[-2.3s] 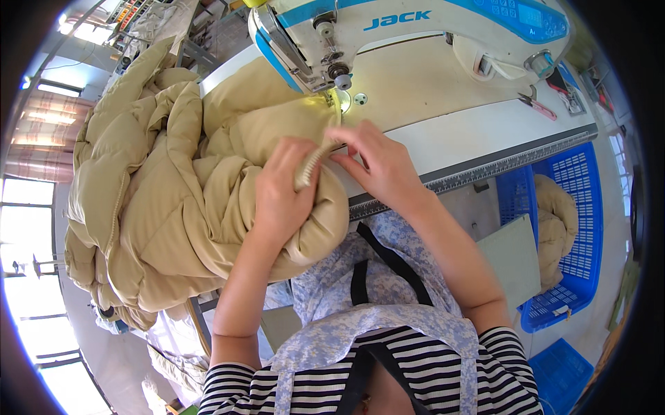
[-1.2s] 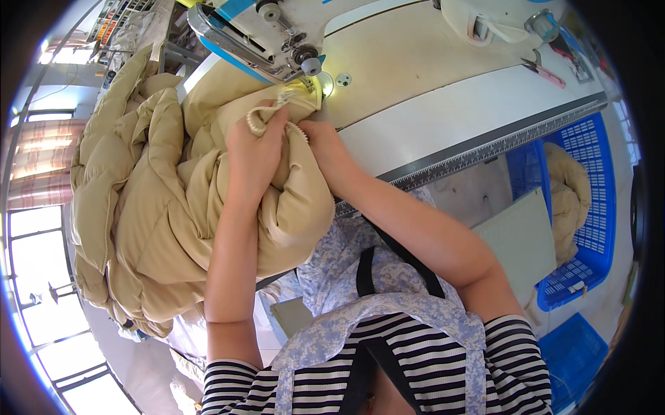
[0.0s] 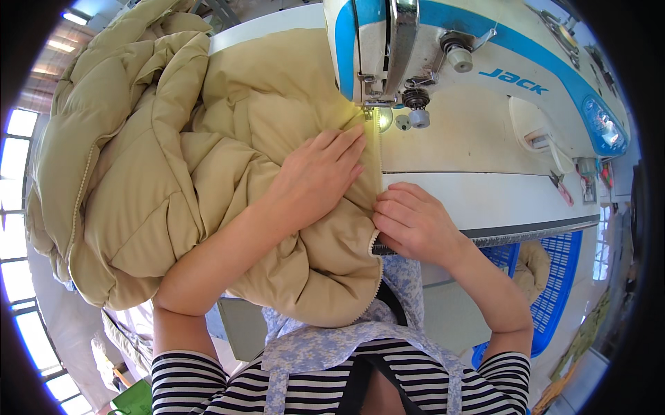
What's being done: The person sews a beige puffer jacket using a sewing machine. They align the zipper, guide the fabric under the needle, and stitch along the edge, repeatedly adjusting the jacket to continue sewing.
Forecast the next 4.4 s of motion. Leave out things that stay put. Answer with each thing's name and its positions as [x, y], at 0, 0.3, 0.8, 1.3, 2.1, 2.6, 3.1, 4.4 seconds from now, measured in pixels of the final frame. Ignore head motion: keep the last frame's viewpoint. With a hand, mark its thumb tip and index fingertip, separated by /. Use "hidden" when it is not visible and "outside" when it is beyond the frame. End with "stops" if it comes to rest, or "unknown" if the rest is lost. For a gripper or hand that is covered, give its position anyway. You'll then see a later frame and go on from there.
beige puffer jacket: [213, 166] [213, 164] [216, 154] [212, 161] [213, 156] [207, 151] [210, 154] [194, 184]
left hand: [354, 172]/[360, 146] [356, 171]/[365, 142] [355, 152]/[360, 122] [343, 157]/[358, 131] [345, 161]/[358, 143] [345, 145]/[361, 127] [353, 194]/[382, 174] [278, 208]/[269, 183]
right hand: [383, 231]/[379, 221] [389, 236]/[387, 224] [388, 214]/[386, 205] [387, 206]/[385, 194] [388, 180]/[377, 167] [384, 175]/[375, 158] [394, 196]/[390, 174] [383, 255]/[381, 264]

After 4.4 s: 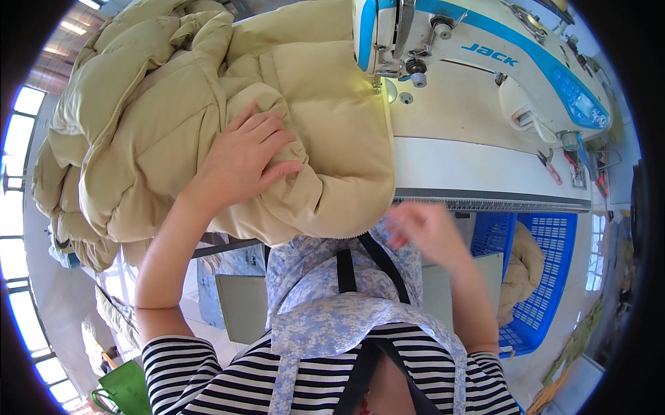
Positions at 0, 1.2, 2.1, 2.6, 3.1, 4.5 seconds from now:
beige puffer jacket: [223, 130] [219, 144] [220, 143] [226, 136] [217, 134] [230, 131]
left hand: [297, 158]/[292, 136] [357, 168]/[342, 163] [359, 112]/[356, 109] [364, 142]/[366, 118] [362, 105]/[350, 95] [371, 134]/[373, 120]
right hand: [388, 213]/[385, 225] [322, 262]/[326, 251] [312, 158]/[307, 150] [373, 133]/[384, 129] [386, 113]/[391, 94] [391, 179]/[384, 165]

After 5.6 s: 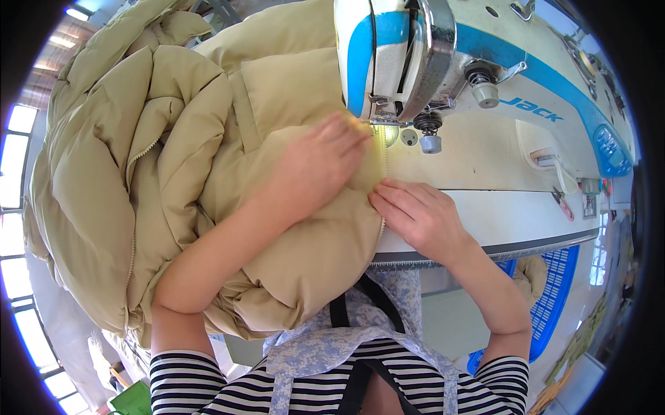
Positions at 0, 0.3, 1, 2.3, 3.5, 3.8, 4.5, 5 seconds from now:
beige puffer jacket: [208, 174] [209, 173] [200, 177] [220, 165] [226, 177] [218, 180] [222, 175] [219, 163]
left hand: [354, 160]/[362, 139] [355, 167]/[365, 147] [347, 127]/[345, 117] [323, 199]/[321, 161] [340, 191]/[339, 175] [333, 150]/[335, 155] [359, 229]/[357, 219] [352, 177]/[364, 150]
right hand: [390, 215]/[379, 198] [394, 213]/[381, 197] [388, 172]/[377, 153] [339, 308]/[336, 318] [316, 221]/[313, 202] [297, 214]/[296, 202] [378, 223]/[377, 217] [385, 234]/[384, 228]

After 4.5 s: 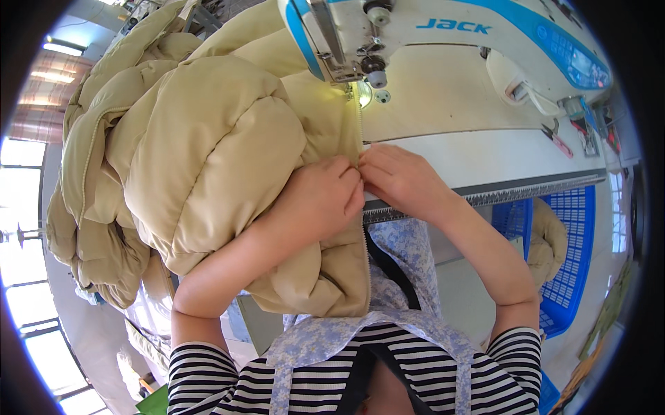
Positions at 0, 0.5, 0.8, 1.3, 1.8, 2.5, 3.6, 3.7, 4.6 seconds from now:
beige puffer jacket: [223, 156] [221, 149] [220, 143] [221, 135] [221, 130] [215, 141] [211, 143] [210, 143] [219, 144]
left hand: [352, 191]/[349, 182] [341, 147]/[347, 121] [344, 142]/[350, 116] [340, 138]/[348, 109] [336, 126]/[346, 103] [301, 183]/[308, 149] [327, 198]/[317, 172] [299, 171]/[290, 158] [337, 229]/[352, 186]
right hand: [369, 184]/[366, 176] [379, 194]/[375, 187] [386, 195]/[382, 186] [381, 174]/[377, 166] [378, 159]/[373, 152] [364, 249]/[349, 235] [352, 196]/[349, 168] [363, 179]/[369, 134] [383, 218]/[381, 198]

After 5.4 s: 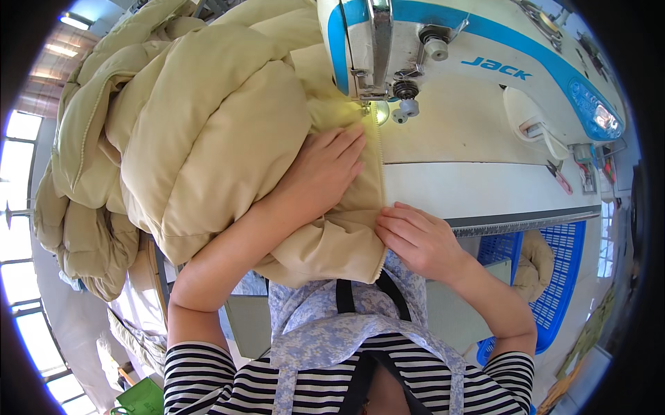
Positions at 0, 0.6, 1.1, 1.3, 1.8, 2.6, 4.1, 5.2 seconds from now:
beige puffer jacket: [223, 140] [224, 126] [219, 121] [216, 121] [213, 108] [224, 130] [220, 109] [227, 114]
left hand: [356, 168]/[363, 140] [354, 152]/[362, 130] [346, 156]/[361, 129] [346, 158]/[361, 128] [339, 124]/[350, 107] [348, 369]/[364, 367] [348, 165]/[350, 144] [354, 147]/[360, 121]
right hand: [388, 241]/[381, 229] [392, 236]/[385, 225] [385, 215]/[380, 202] [386, 214]/[382, 202] [380, 183]/[378, 172] [379, 214]/[372, 203] [267, 197]/[265, 169] [388, 217]/[381, 206]

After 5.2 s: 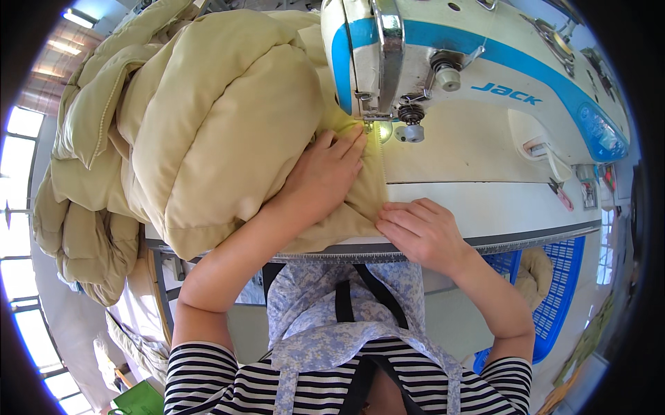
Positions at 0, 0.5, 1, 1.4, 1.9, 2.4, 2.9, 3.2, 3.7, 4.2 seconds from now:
beige puffer jacket: [229, 127] [229, 121] [230, 119] [231, 109] [224, 106] [225, 118] stops
left hand: [357, 163]/[364, 136] [355, 153]/[359, 127] [346, 159]/[361, 139] [349, 146]/[361, 127] [347, 139]/[361, 123] [355, 195]/[366, 169] [348, 191]/[364, 164] [357, 178]/[367, 155] [354, 170]/[361, 144] [344, 176]/[365, 147]
right hand: [389, 234]/[383, 223] [390, 220]/[384, 210] [393, 213]/[385, 202] [393, 204]/[384, 193] [391, 195]/[385, 187] [386, 185]/[381, 176] [390, 191]/[385, 184] [387, 197]/[381, 190] [386, 184]/[381, 178] [385, 171]/[384, 164]

